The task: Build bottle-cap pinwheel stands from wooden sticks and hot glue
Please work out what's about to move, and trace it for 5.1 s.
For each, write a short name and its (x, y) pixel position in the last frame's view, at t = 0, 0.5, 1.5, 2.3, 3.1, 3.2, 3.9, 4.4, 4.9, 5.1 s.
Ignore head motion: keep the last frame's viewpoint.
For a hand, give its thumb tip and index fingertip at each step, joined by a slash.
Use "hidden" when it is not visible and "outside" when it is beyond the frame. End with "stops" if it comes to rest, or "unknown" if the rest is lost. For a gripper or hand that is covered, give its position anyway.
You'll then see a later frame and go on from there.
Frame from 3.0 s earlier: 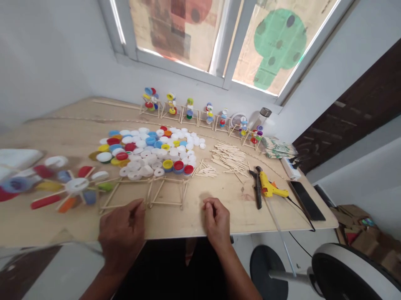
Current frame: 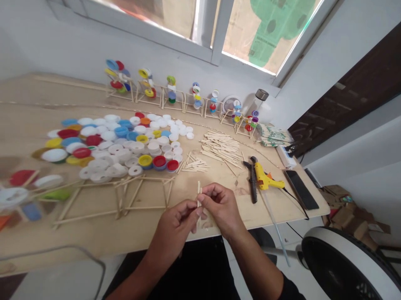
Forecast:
thin wooden stick: (199, 198) (198, 224) (199, 227) (196, 228) (201, 226) (201, 224) (198, 211) (198, 202) (195, 201) (199, 203)
thin wooden stick: (200, 200) (200, 225) (201, 229) (198, 233) (204, 228) (204, 226) (201, 214) (201, 209) (199, 207) (202, 209)
left hand: (203, 209)/(202, 217) (206, 225)/(201, 239) (201, 235)/(194, 256) (202, 230)/(197, 250) (209, 229)/(204, 245) (208, 227)/(204, 244) (207, 214)/(202, 227) (207, 207)/(201, 212) (203, 205)/(199, 213) (207, 210)/(203, 219)
right hand: (198, 194)/(201, 198) (240, 191)/(235, 198) (212, 209)/(203, 214) (242, 219)/(236, 227) (214, 232)/(208, 234) (206, 225)/(202, 228) (214, 212)/(209, 217) (199, 240)/(198, 251) (268, 297)/(264, 292) (248, 263)/(241, 256)

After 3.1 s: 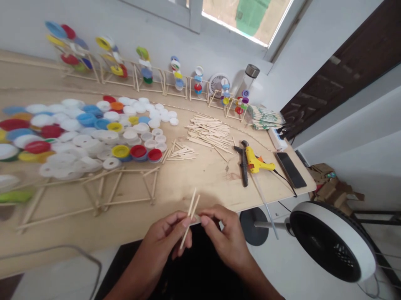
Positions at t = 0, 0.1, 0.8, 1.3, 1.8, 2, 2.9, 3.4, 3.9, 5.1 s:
thin wooden stick: (189, 215) (189, 213) (185, 201) (183, 192) (181, 191) (184, 193) (182, 188) (185, 186) stops
thin wooden stick: (192, 217) (191, 215) (187, 204) (187, 199) (184, 197) (188, 199) (194, 192) (190, 192) (191, 191) (190, 195)
left hand: (196, 217)/(193, 232) (195, 216)/(193, 231) (193, 203)/(190, 216) (192, 196)/(188, 201) (189, 195)/(187, 202) (193, 199)/(191, 208) (183, 203)/(181, 187) (183, 198)/(185, 188) (182, 200)/(190, 189) (180, 204)/(189, 190)
right hand: (203, 219)/(196, 222) (194, 213)/(191, 216) (202, 200)/(197, 205) (187, 229)/(186, 239) (258, 265)/(255, 261) (240, 241)/(233, 236) (199, 210)/(199, 219) (199, 205)/(201, 210) (199, 204)/(201, 209) (265, 170)/(260, 161)

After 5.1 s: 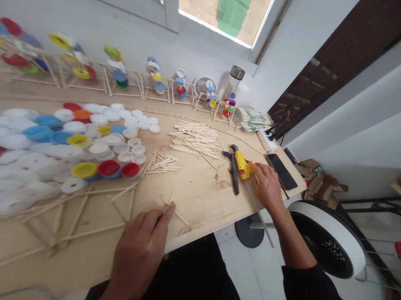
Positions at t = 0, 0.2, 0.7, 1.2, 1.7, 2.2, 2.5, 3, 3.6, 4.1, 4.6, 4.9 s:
yellow hot glue gun: (242, 165) (242, 165) (247, 161) (211, 194) (197, 202) (196, 202) (196, 202) (197, 201) (198, 203) (208, 195) (249, 166) (247, 164)
right hand: (256, 175)/(250, 165) (256, 172)/(248, 162) (253, 171)/(248, 161) (207, 204)/(206, 204) (193, 212)/(204, 218) (193, 210)/(203, 216) (192, 211)/(203, 216) (194, 210)/(202, 215) (194, 212)/(200, 216) (199, 208)/(199, 207) (248, 172)/(247, 166) (252, 168)/(247, 163)

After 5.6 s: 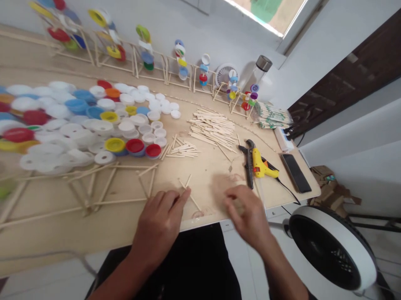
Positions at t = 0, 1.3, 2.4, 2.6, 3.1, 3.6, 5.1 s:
thin wooden stick: (186, 186) (186, 187) (186, 186) (186, 185) (186, 185) (187, 186) (182, 197)
thin wooden stick: (190, 195) (199, 189) (195, 185) (195, 185) (195, 184) (198, 186) (201, 192)
left hand: (181, 203)/(190, 191) (180, 203)/(189, 192) (178, 202)/(189, 192) (178, 203)/(188, 192) (178, 204)/(189, 192) (180, 203)/(190, 192) (170, 222)/(174, 215)
right hand: (232, 199)/(228, 195) (204, 194)/(206, 203) (203, 193)/(195, 185) (202, 193)/(195, 184) (201, 193)/(195, 185) (205, 195)/(200, 184) (212, 203)/(209, 206)

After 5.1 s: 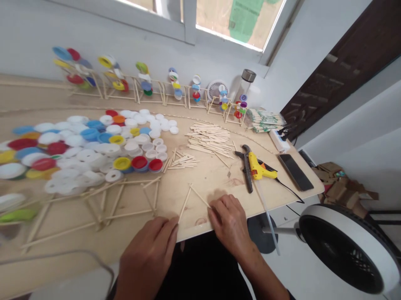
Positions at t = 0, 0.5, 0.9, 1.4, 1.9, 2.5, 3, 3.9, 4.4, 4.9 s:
thin wooden stick: (222, 160) (222, 160) (222, 160) (218, 155) (220, 157) (197, 207) (194, 210) (198, 210) stops
right hand: (213, 207)/(210, 211) (215, 205)/(213, 203) (226, 204)/(219, 202) (220, 159)/(219, 160) (226, 160)/(226, 162) (208, 204)/(211, 208) (207, 203)/(210, 211) (219, 206)/(218, 208) (216, 204)/(216, 209) (216, 204)/(215, 209)

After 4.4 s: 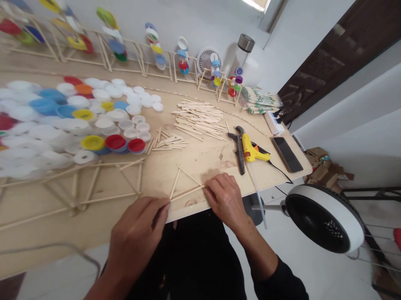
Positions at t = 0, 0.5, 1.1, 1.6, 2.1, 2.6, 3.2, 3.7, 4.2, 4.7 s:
left hand: (164, 208)/(169, 206) (165, 209)/(170, 205) (164, 210)/(168, 205) (163, 208)/(167, 205) (162, 209)/(167, 207) (162, 208)/(167, 205) (164, 208)/(169, 204) (184, 199)/(190, 196) stops
right hand: (206, 186)/(207, 191) (207, 186)/(206, 191) (207, 186)/(205, 190) (207, 186)/(205, 190) (207, 186)/(205, 190) (207, 187)/(205, 190) (212, 189)/(208, 188) (255, 168)/(250, 162) (255, 163)/(250, 149) (257, 159)/(250, 147)

